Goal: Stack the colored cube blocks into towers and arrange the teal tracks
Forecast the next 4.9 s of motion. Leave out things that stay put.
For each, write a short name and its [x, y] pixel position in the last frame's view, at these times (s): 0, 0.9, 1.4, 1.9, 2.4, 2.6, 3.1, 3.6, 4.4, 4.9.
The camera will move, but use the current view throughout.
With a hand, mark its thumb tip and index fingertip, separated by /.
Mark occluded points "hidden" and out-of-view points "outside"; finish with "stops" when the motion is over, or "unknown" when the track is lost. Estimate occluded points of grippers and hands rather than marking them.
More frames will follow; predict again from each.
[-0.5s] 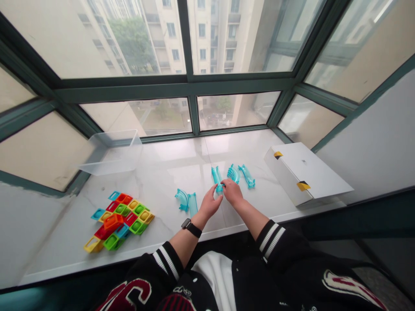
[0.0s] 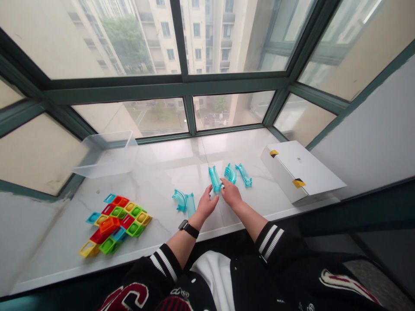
teal straight track: [190, 205] [190, 205] [190, 205] [191, 212] [207, 210] [206, 211] [202, 212] [202, 202] [213, 178] [213, 177]
left hand: [218, 197]/[213, 185] [205, 202]/[204, 192] [183, 223]/[184, 218] [194, 227]/[195, 218] [213, 226]/[214, 216] [212, 228]/[212, 218] [206, 224]/[201, 215] [207, 219]/[202, 208] [220, 196]/[214, 184] [219, 196]/[214, 185]
right hand: [223, 189]/[220, 179] [225, 199]/[222, 189] [224, 218]/[217, 211] [209, 229]/[200, 221] [219, 219]/[218, 213] [219, 219]/[216, 214] [218, 219]/[212, 221] [216, 210]/[211, 212] [222, 184]/[218, 184] [222, 184]/[218, 184]

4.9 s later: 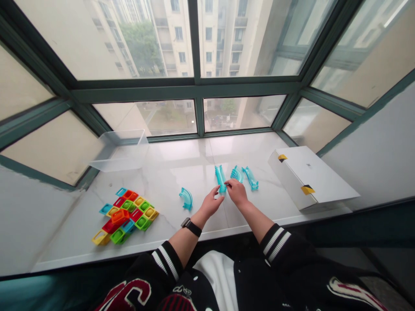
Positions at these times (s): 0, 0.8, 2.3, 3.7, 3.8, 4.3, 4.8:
teal curved track: [186, 198] [186, 198] [192, 201] [177, 207] [176, 208] stops
left hand: [225, 197]/[220, 185] [224, 197]/[221, 186] [193, 213]/[190, 204] [186, 218]/[180, 220] stops
right hand: [229, 185]/[224, 185] [229, 186]/[224, 184] [236, 214]/[231, 210] [234, 215]/[232, 214] stops

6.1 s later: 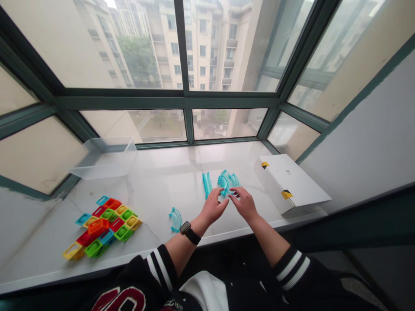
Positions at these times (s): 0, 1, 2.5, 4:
teal curved track: [176, 219] [176, 219] [176, 219] [219, 213]
left hand: [228, 199]/[225, 190] [227, 194]/[221, 182] [167, 232]/[164, 228] [186, 223]/[186, 215]
right hand: [230, 195]/[229, 192] [227, 187]/[226, 186] [220, 225]/[216, 220] [231, 221]/[226, 221]

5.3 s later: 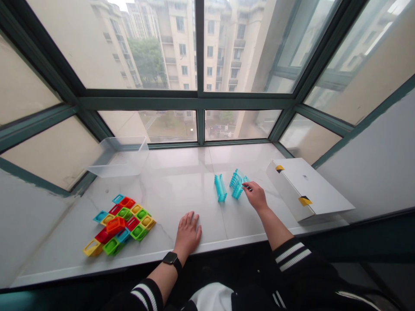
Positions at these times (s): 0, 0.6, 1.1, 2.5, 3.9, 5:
cluster of colored cube blocks: [121, 225] [121, 225] [121, 225] [121, 225] [139, 221] [184, 228]
left hand: [198, 226]/[198, 216] [198, 226]/[199, 216] [198, 226]/[199, 215] [200, 226]/[200, 216] [154, 218]/[143, 212] [174, 224]/[172, 217]
right hand: [244, 187]/[242, 186] [243, 189]/[242, 188] [243, 190]/[241, 187] [232, 223]/[228, 221] [232, 224]/[229, 223] [213, 235]/[207, 224]

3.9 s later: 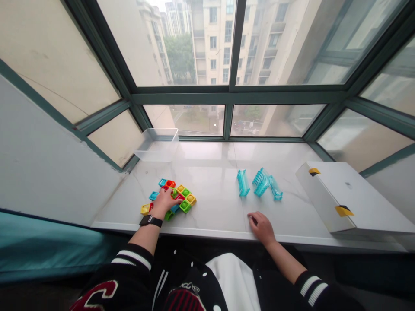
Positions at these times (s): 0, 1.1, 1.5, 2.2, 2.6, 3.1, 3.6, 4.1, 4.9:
cluster of colored cube blocks: [171, 199] [208, 213] [209, 213] [209, 210] stops
orange cube block: [154, 199] [154, 199] [154, 199] [207, 206] [220, 207] [230, 208] [233, 211] [265, 210] [265, 205]
left hand: [182, 199]/[173, 193] [198, 207]/[196, 201] [197, 212]/[197, 205] [208, 210]/[205, 203] [221, 214]/[218, 204] [224, 213]/[225, 205] [227, 208]/[229, 207] [220, 213]/[219, 200] [215, 212]/[214, 200]
right hand: [252, 218]/[248, 217] [232, 224]/[227, 213] [232, 218]/[231, 206] [230, 221]/[229, 206] [228, 215]/[227, 202] [231, 215]/[231, 201] [235, 217]/[235, 205] [265, 215]/[265, 205] [268, 210]/[264, 199]

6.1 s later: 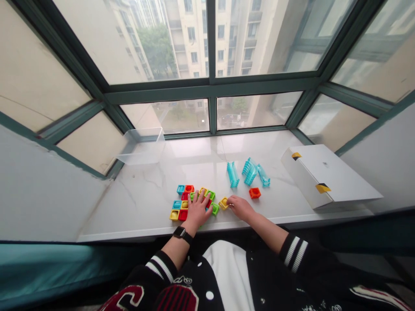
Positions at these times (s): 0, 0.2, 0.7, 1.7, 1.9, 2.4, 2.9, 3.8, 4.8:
yellow cube block: [224, 203] [231, 198] [229, 200] [228, 207] [232, 204] [237, 196] stops
left hand: [211, 206]/[211, 194] [208, 206]/[208, 195] [223, 209]/[220, 193] [227, 214]/[227, 201] [221, 209]/[221, 195] [211, 206]/[209, 197] stops
right hand: [230, 205]/[227, 206] [234, 202]/[234, 202] [234, 206]/[234, 204] [231, 211]/[227, 200] [236, 208]/[232, 198] [241, 200]/[235, 190] [236, 199]/[235, 190] [253, 192]/[251, 185] [216, 218]/[211, 211]

